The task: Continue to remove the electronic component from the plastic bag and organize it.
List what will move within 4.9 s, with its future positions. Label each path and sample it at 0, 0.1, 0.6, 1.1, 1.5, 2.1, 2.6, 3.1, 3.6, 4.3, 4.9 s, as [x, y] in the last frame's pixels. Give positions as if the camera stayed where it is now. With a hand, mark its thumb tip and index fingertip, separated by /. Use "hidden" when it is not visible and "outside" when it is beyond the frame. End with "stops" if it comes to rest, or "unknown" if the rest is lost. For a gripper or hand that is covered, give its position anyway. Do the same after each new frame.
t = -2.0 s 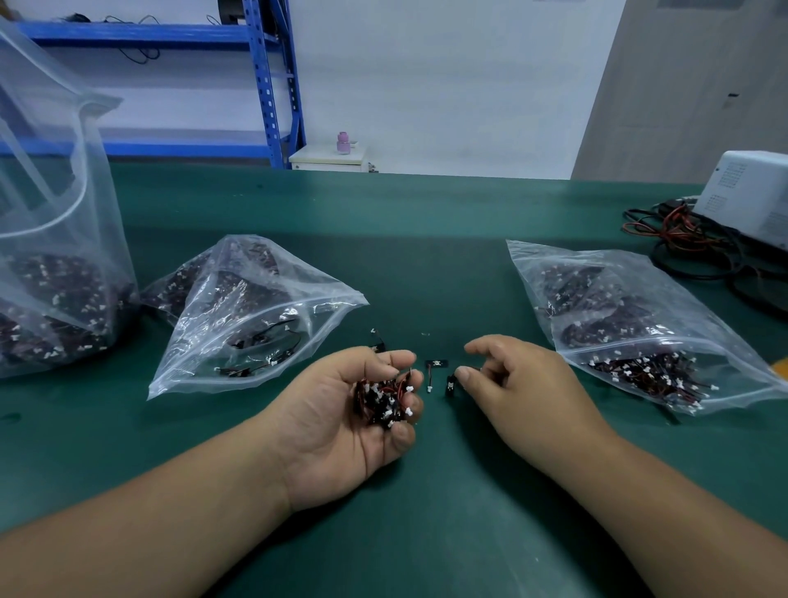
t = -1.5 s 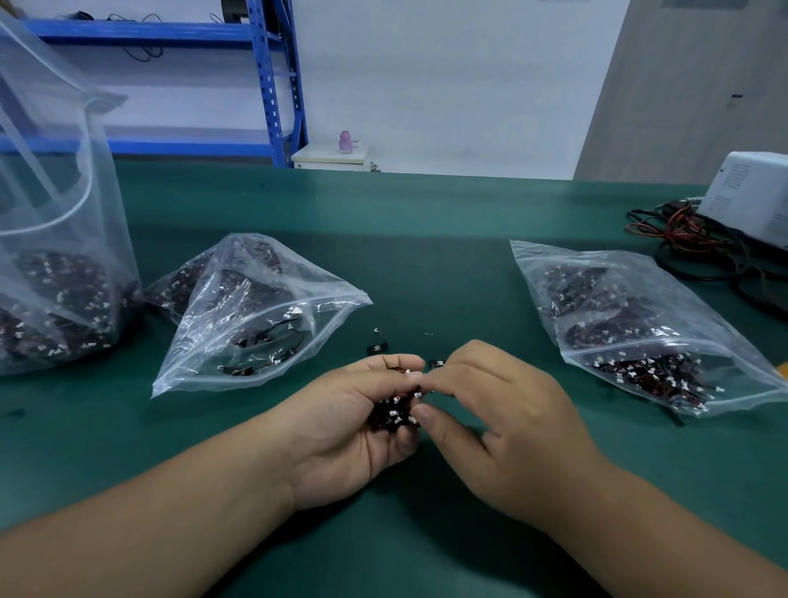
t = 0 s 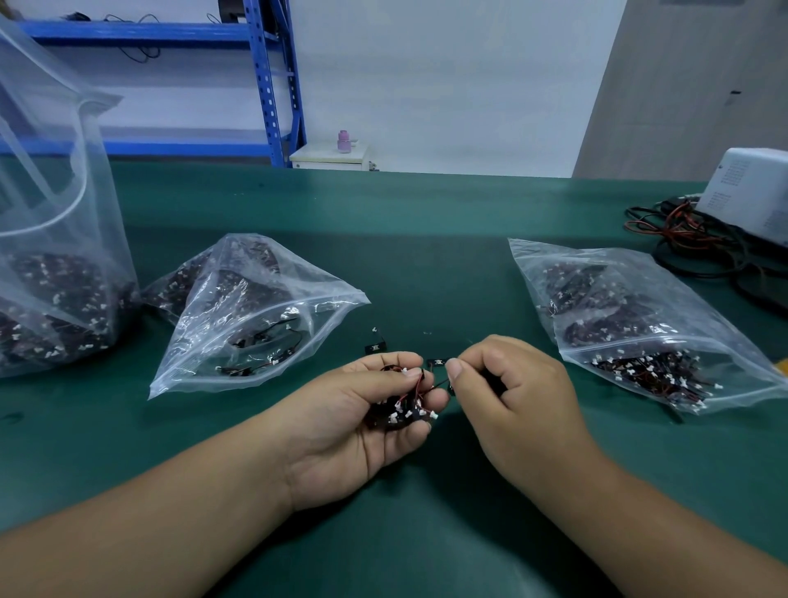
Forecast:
bunch of red and black wired components: [401, 407] [401, 407] [396, 406] [391, 405] [366, 395] [389, 411] [388, 415] [386, 399] [399, 399] stops
left hand: [428, 384]/[430, 361] [426, 382]/[427, 359] [425, 383]/[426, 357] [423, 382]/[425, 359] [395, 375]/[392, 350] [416, 390]/[422, 373] [420, 394]/[423, 377] [407, 378]/[424, 359] [417, 394]/[442, 362] [421, 370]/[448, 368] [433, 372]/[449, 374]
right hand: [454, 361]/[463, 390] [459, 359]/[468, 388] [476, 344]/[486, 377] [501, 329]/[511, 361] [487, 341]/[498, 370] [483, 336]/[481, 356] [456, 390]/[448, 354] [473, 391]/[454, 382] [431, 380]/[425, 357] [414, 402]/[402, 364] [420, 388]/[430, 398]

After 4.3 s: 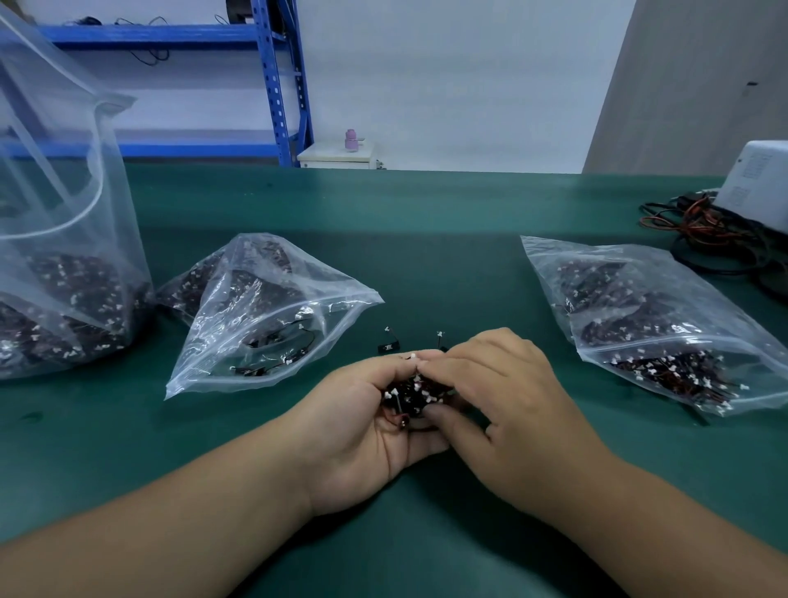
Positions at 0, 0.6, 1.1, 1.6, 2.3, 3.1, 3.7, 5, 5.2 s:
bunch of red and black wired components: [412, 396] [414, 401] [415, 398] [414, 405] [413, 405] [415, 411] [421, 410] [411, 402] [411, 403]
left hand: [437, 371]/[463, 368] [450, 372]/[465, 374] [440, 370]/[457, 367] [449, 377]/[450, 365] [448, 380]/[447, 368] [455, 385]/[459, 377] [453, 387]/[457, 379] [428, 348]/[444, 361] [432, 355]/[445, 363]
right hand: [430, 403]/[418, 365] [436, 388]/[447, 399] [452, 365]/[451, 374] [487, 339]/[482, 354] [491, 336]/[495, 352] [449, 385]/[464, 399] [460, 377]/[464, 390] [490, 353]/[487, 365] [490, 353]/[487, 363]

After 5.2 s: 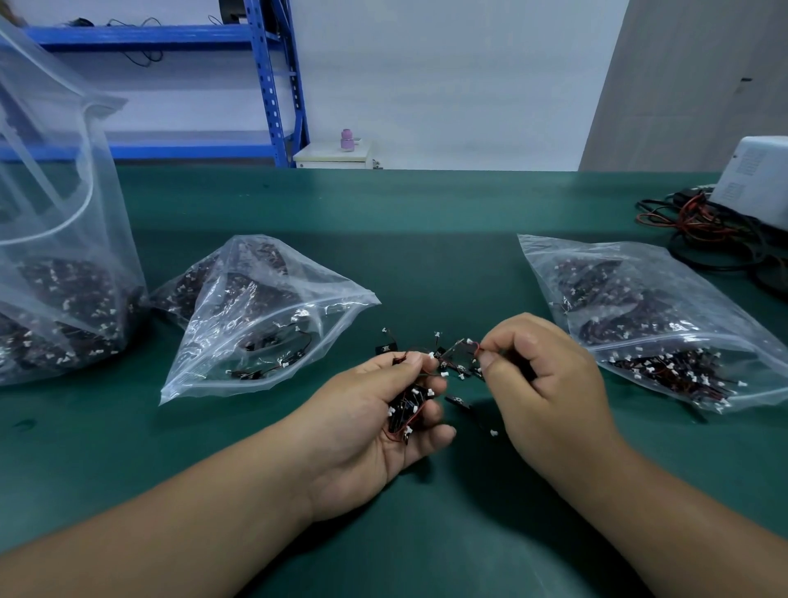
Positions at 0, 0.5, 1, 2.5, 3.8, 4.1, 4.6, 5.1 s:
bunch of red and black wired components: [409, 404] [401, 403] [399, 402] [396, 404] [400, 406] [441, 395] [373, 389] [399, 404]
left hand: [430, 356]/[442, 364] [424, 353]/[437, 360] [423, 352]/[435, 359] [422, 349]/[434, 358] [413, 358]/[437, 376] [462, 402]/[447, 436] [388, 337]/[403, 359] [417, 351]/[432, 378]
right hand: [487, 353]/[485, 364] [489, 365]/[488, 375] [471, 366]/[477, 373] [472, 416]/[440, 356] [476, 355]/[470, 326] [457, 367]/[454, 378] [508, 359]/[507, 375] [482, 348]/[488, 360]

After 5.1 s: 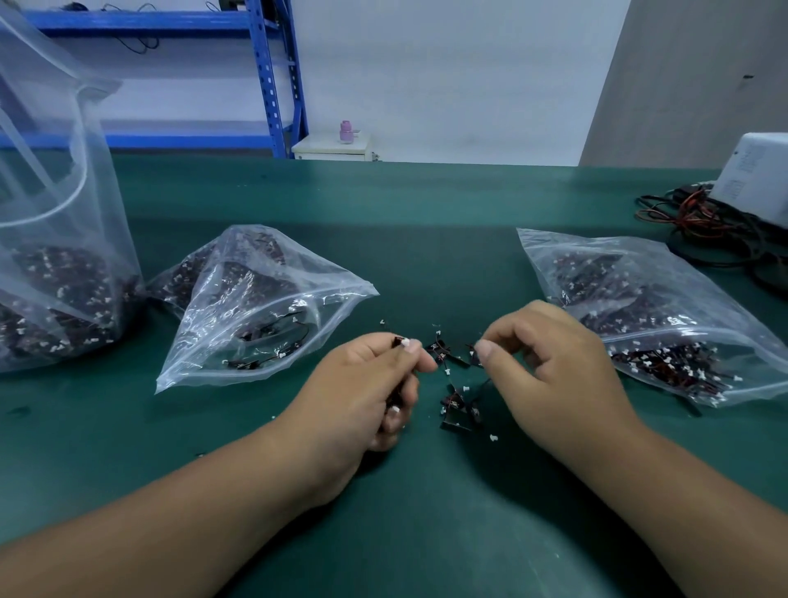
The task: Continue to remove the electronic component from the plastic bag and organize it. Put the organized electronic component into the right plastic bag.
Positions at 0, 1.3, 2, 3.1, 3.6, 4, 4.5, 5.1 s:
bunch of red and black wired components: [396, 395] [355, 374] [354, 373] [355, 364] [356, 368] [362, 370] [366, 378] [372, 378]
left hand: [415, 342]/[430, 369] [374, 324]/[385, 333] [373, 323]/[384, 332] [364, 323]/[376, 331] [367, 325]/[379, 333] [376, 327]/[388, 335] [379, 330]/[393, 339] [384, 329]/[399, 341]
right hand: [480, 340]/[486, 352] [505, 352]/[489, 339] [501, 355]/[489, 298] [372, 362]/[362, 335] [393, 375]/[418, 379] [498, 387]/[513, 396] [538, 396]/[580, 419] [686, 295]/[712, 335]

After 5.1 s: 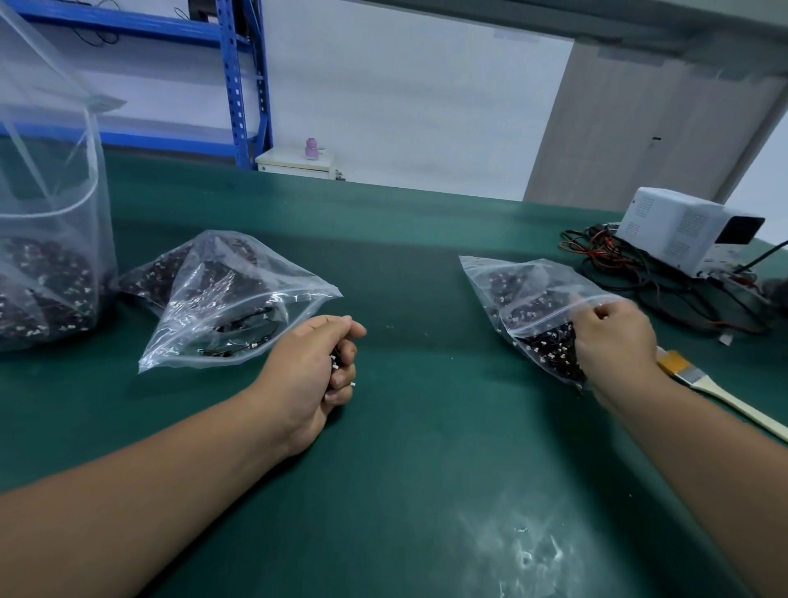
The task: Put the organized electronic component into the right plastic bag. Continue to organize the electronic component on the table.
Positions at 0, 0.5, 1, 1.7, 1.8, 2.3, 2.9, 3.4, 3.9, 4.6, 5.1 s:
bunch of red and black wired components: [335, 364] [340, 363] [349, 369] [362, 378] [340, 360] [381, 365] [431, 370] [425, 367] [399, 376] [383, 341] [341, 374]
wide-open zip bag of components: [224, 301] [224, 301] [224, 301] [224, 301] [224, 301] [224, 301] [218, 284] [223, 279] [224, 299] stops
left hand: [347, 324]/[359, 333] [348, 320]/[360, 334] [401, 356]/[400, 369] [303, 224]/[350, 277] [292, 213]/[321, 260] [263, 285]/[271, 301] [233, 340]/[244, 333] [234, 318]/[243, 331] [386, 370]/[405, 350] [336, 323]/[400, 340] [350, 323]/[379, 330]
right hand: [577, 306]/[591, 335] [497, 356]/[503, 343] [364, 347]/[335, 337] [337, 333]/[364, 360] [292, 352]/[325, 381] [180, 418]/[192, 421] [414, 356]/[404, 338] [417, 339]/[394, 335] [426, 323]/[366, 341] [354, 337]/[351, 318] [351, 352]/[349, 325]

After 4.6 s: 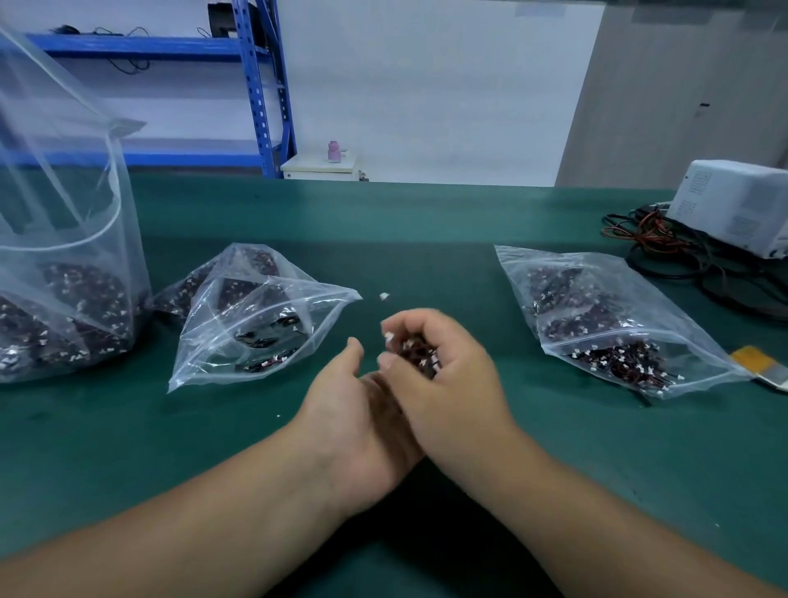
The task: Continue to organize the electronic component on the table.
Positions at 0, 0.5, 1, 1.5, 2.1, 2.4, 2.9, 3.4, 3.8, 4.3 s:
bunch of red and black wired components: [417, 355] [374, 392] [383, 398] [391, 403] [391, 401] [382, 397] [403, 412] [398, 407] [400, 406] [389, 399]
black component with wire and white plug: hidden hidden hidden hidden [413, 354] [408, 355] [421, 351] [425, 344] [421, 336] [415, 333]
left hand: [366, 336]/[436, 352] [381, 335]/[412, 341] [403, 341]/[414, 356] [413, 339]/[412, 380] [420, 357]/[425, 377] [406, 358]/[416, 366] [432, 368]/[437, 379] [422, 362]/[430, 378] [426, 355]/[433, 377] [413, 361]/[428, 371]
right hand: [386, 352]/[381, 332] [383, 368]/[380, 338] [402, 351]/[379, 343] [405, 358]/[407, 363] [417, 338]/[422, 351] [419, 335]/[425, 350] [426, 332]/[432, 346] [443, 318]/[451, 333] [441, 320]/[442, 330] [428, 326]/[429, 333]

